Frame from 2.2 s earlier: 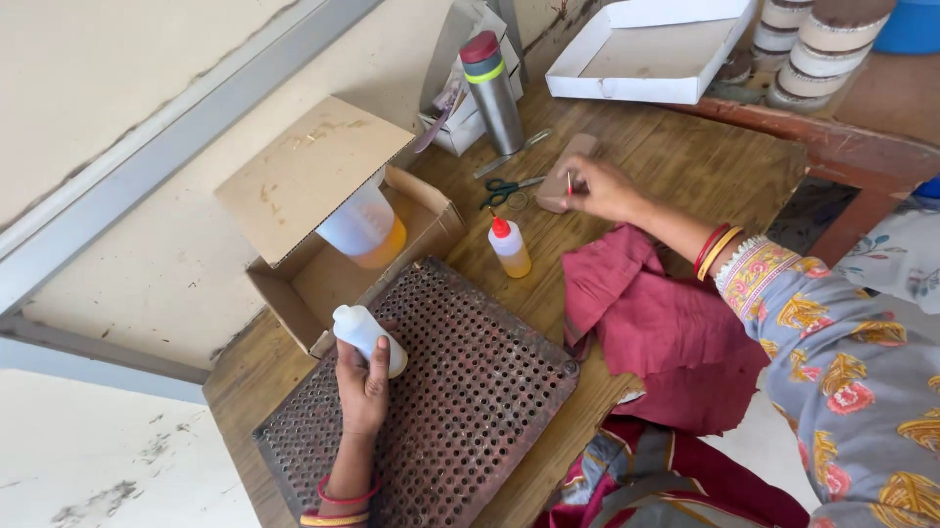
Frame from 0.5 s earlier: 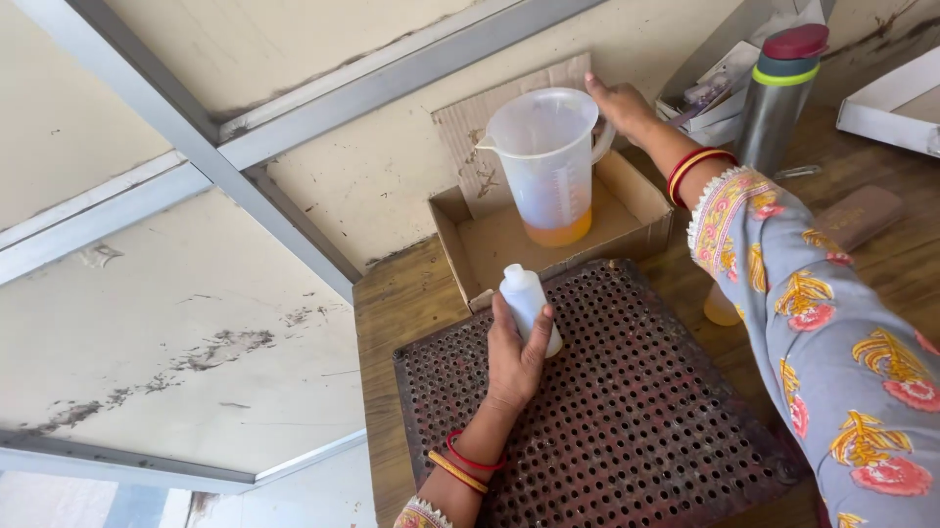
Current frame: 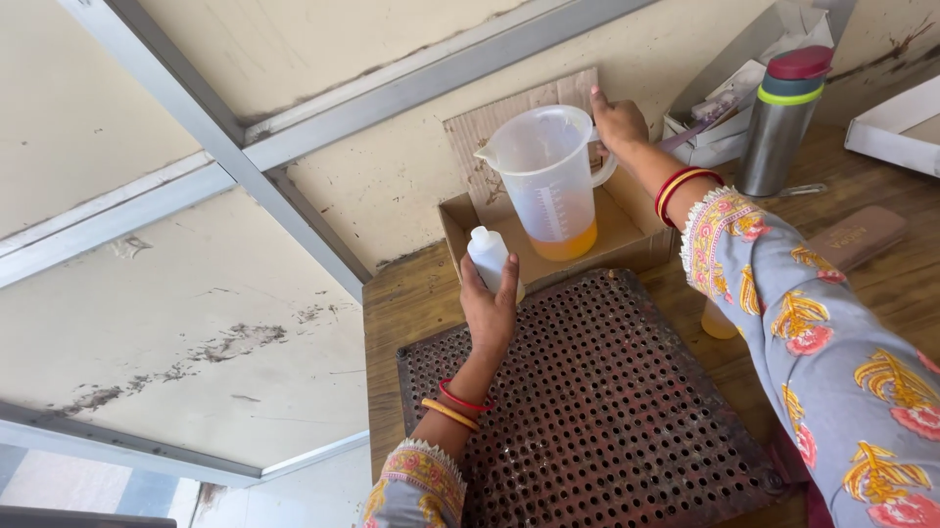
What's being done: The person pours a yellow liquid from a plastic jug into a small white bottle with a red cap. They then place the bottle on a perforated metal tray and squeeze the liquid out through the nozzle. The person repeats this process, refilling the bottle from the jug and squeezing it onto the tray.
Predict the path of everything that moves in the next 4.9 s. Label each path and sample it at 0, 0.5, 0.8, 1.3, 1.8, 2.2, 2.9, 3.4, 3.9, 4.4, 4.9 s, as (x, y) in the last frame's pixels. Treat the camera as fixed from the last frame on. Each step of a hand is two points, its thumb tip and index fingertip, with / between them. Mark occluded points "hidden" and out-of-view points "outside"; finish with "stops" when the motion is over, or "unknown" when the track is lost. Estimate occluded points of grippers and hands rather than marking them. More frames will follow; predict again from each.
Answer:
small white plastic squeeze bottle: (493, 263) (494, 237) (501, 236) (506, 228) (515, 229) (518, 226) stops
translucent plastic measuring jug: (549, 183) (560, 177) (564, 155) (574, 124) (571, 128) (568, 124) (565, 122) (563, 121) (562, 117) stops
left hand: (515, 257)/(487, 249) (514, 231)/(480, 226) (520, 235)/(484, 226) (524, 233)/(491, 215) (531, 236)/(501, 216) stops
right hand: (594, 82)/(597, 127) (599, 80)/(611, 140) (582, 40)/(606, 94) (548, 11)/(602, 36) (525, 42)/(577, 65) (518, 42)/(570, 55) (509, 45)/(562, 53) (505, 45)/(559, 51) (504, 42)/(558, 49) (503, 37)/(546, 41) (503, 33)/(544, 37)

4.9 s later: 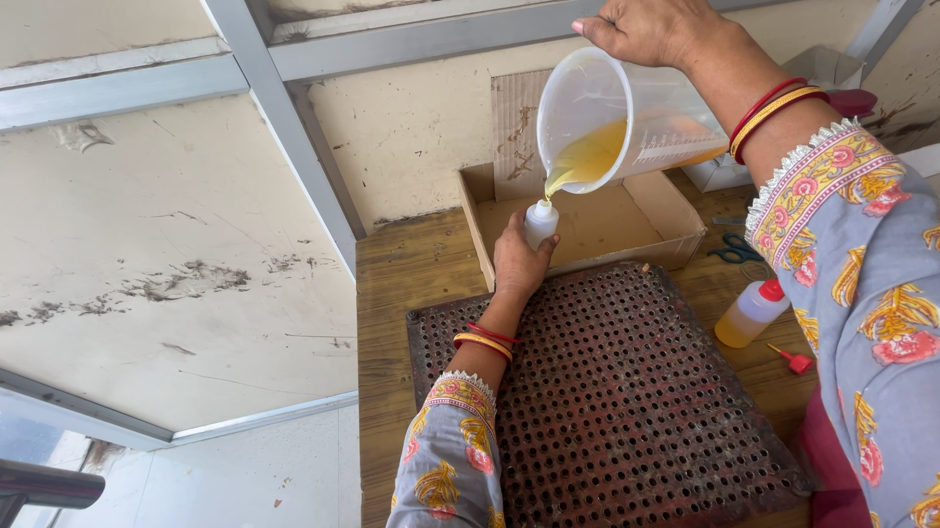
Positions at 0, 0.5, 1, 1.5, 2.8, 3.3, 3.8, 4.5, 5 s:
right hand: (579, 27)/(615, 43) (577, 27)/(621, 44) (575, 29)/(612, 44) (573, 32)/(614, 48) (571, 39)/(610, 56) (571, 38)/(617, 58) (573, 39)/(615, 56) (577, 37)/(622, 58) (590, 37)/(634, 61)

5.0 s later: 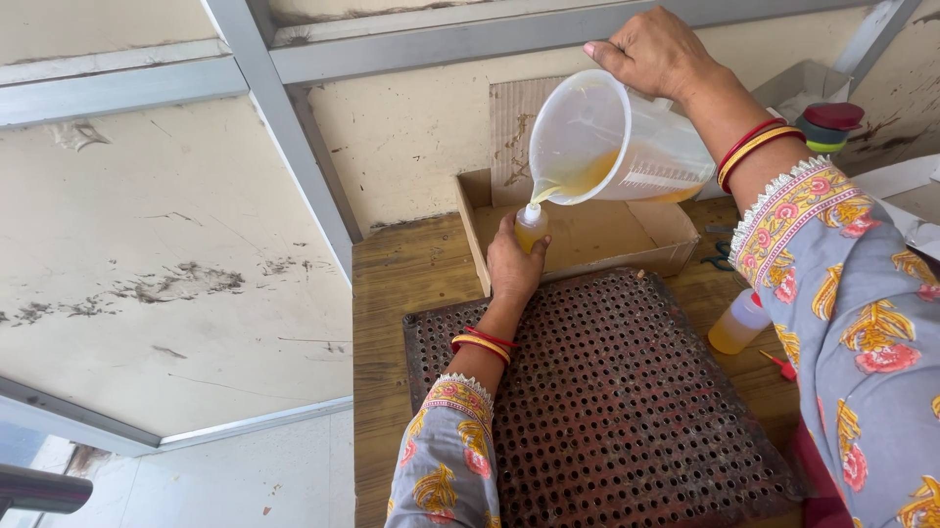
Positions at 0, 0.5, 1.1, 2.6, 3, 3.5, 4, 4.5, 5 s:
small white plastic squeeze bottle: (530, 229) (522, 223) (507, 215) (395, 313) (548, 471) outside outside outside outside
red nozzle cap: (786, 370) (786, 370) (786, 370) (786, 370) (786, 370) (758, 424) (795, 417) outside outside
flat cardboard sheet: (543, 136) (543, 136) (543, 136) (571, 148) (527, 181) hidden hidden hidden hidden
translucent plastic measuring jug: (620, 144) (611, 157) (563, 177) (687, 375) stops
left hand: (547, 239)/(517, 214) (541, 230)/(509, 206) (528, 214)/(490, 193) (414, 324)/(375, 292) unknown
right hand: (589, 51)/(632, 75) (601, 57)/(641, 78) (600, 84)/(600, 111) (665, 187)/(668, 177) (758, 360)/(762, 343) (756, 403)/(762, 378) (767, 420)/(772, 401) outside outside

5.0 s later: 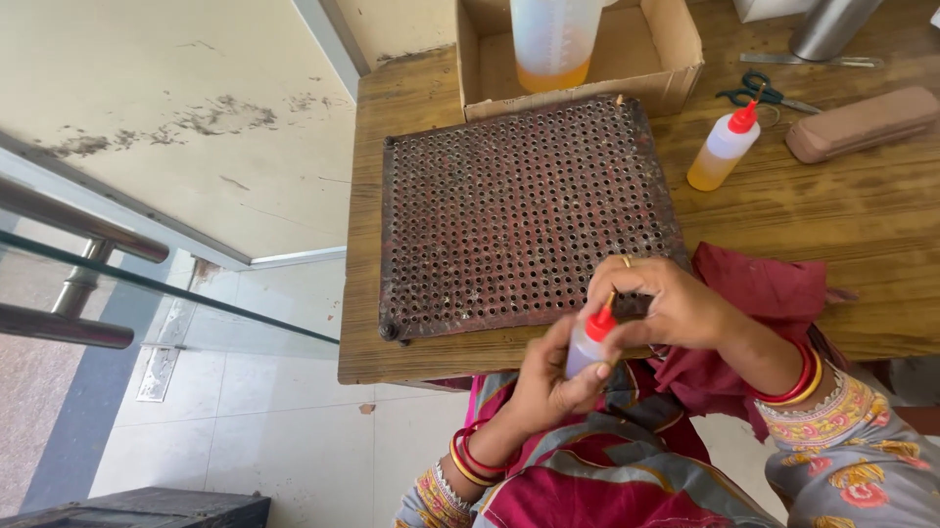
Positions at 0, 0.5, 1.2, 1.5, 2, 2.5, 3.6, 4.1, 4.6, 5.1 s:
small white plastic squeeze bottle: (590, 353) (588, 369) (592, 349) (602, 350) (617, 359) (613, 355) (478, 361) (438, 279) stops
red nozzle cap: (601, 321) (586, 322) (577, 315) (588, 313) (606, 314) (610, 333) (528, 351) (493, 281) stops
maroon cloth rag: (742, 330) (742, 330) (742, 330) (742, 330) (742, 330) (735, 375) (583, 359) (593, 383) stops
left hand: (600, 365)/(605, 333) (588, 357)/(605, 342) (617, 357)/(615, 320) (635, 372)/(630, 340) (647, 377)/(633, 327) (644, 383)/(627, 333) (484, 359)/(516, 345) (462, 281)/(462, 280) stops
right hand: (614, 354)/(592, 321) (609, 332)/(581, 313) (618, 347)/(587, 331) (638, 355)/(600, 344) (638, 361)/(605, 341) (748, 338)/(752, 324) (587, 381)/(560, 352) (557, 370)/(537, 355) (551, 355)/(543, 339) (553, 356)/(545, 339)

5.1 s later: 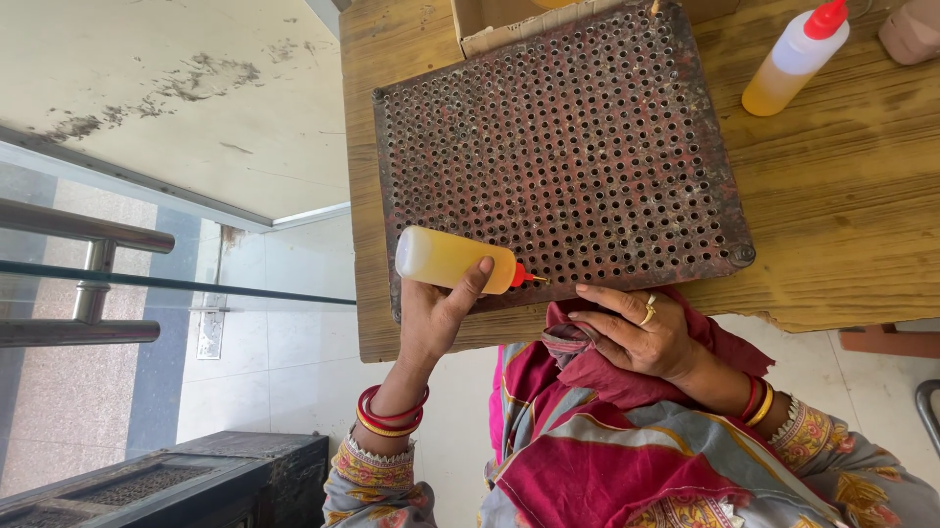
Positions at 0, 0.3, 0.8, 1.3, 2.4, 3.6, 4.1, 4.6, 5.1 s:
small white plastic squeeze bottle: (455, 261) (450, 256) (450, 256) (449, 253) (443, 241) (435, 229) (439, 226) (436, 216) (435, 204)
red nozzle cap: (521, 276) (516, 264) (518, 266) (515, 256) (509, 237) (500, 221) (503, 218) (501, 208) (499, 194)
left hand: (485, 262)/(482, 255) (477, 255)/(477, 251) (479, 255)/(477, 248) (475, 249)/(475, 246) (470, 235)/(465, 229) (462, 220)/(457, 215) (465, 218)/(460, 213) (461, 206)/(457, 201) (458, 194)/(457, 189)

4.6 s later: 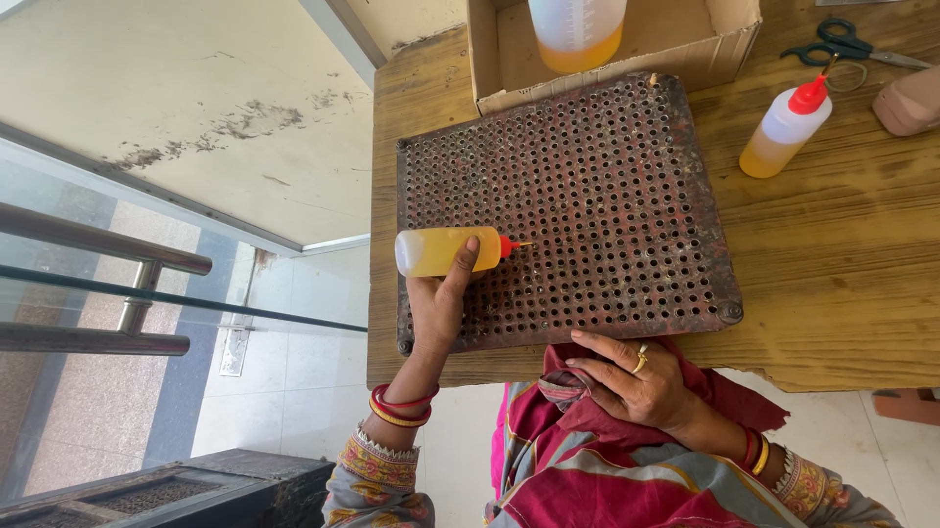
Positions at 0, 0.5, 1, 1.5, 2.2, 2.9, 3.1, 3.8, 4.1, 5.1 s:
small white plastic squeeze bottle: (448, 251) (448, 240) (446, 230) (447, 226) (442, 217) (450, 214) (446, 216) (442, 190) (444, 182) (459, 167)
red nozzle cap: (508, 246) (507, 234) (504, 222) (505, 220) (500, 207) (507, 207) (504, 209) (497, 197) (498, 195) (513, 181)
maroon cloth rag: (643, 399) (641, 396) (642, 393) (642, 393) (641, 394) (650, 399) (668, 405) (670, 370) (654, 376) (659, 377)
left hand: (471, 243)/(469, 238) (469, 232)/(469, 227) (469, 221)/(468, 216) (470, 217)/(466, 213) (466, 206)/(461, 202) (471, 203)/(467, 199) (464, 202)/(459, 198) (455, 178)/(464, 184) (458, 172)/(462, 173) (478, 161)/(479, 165)
right hand: (581, 376)/(576, 362) (583, 379)/(576, 362) (583, 376)/(577, 360) (585, 375)/(576, 359) (584, 379)/(574, 360) (585, 379)/(578, 358) (592, 382)/(586, 361) (661, 325)/(657, 313) (659, 345)/(656, 323) (656, 346)/(654, 329)

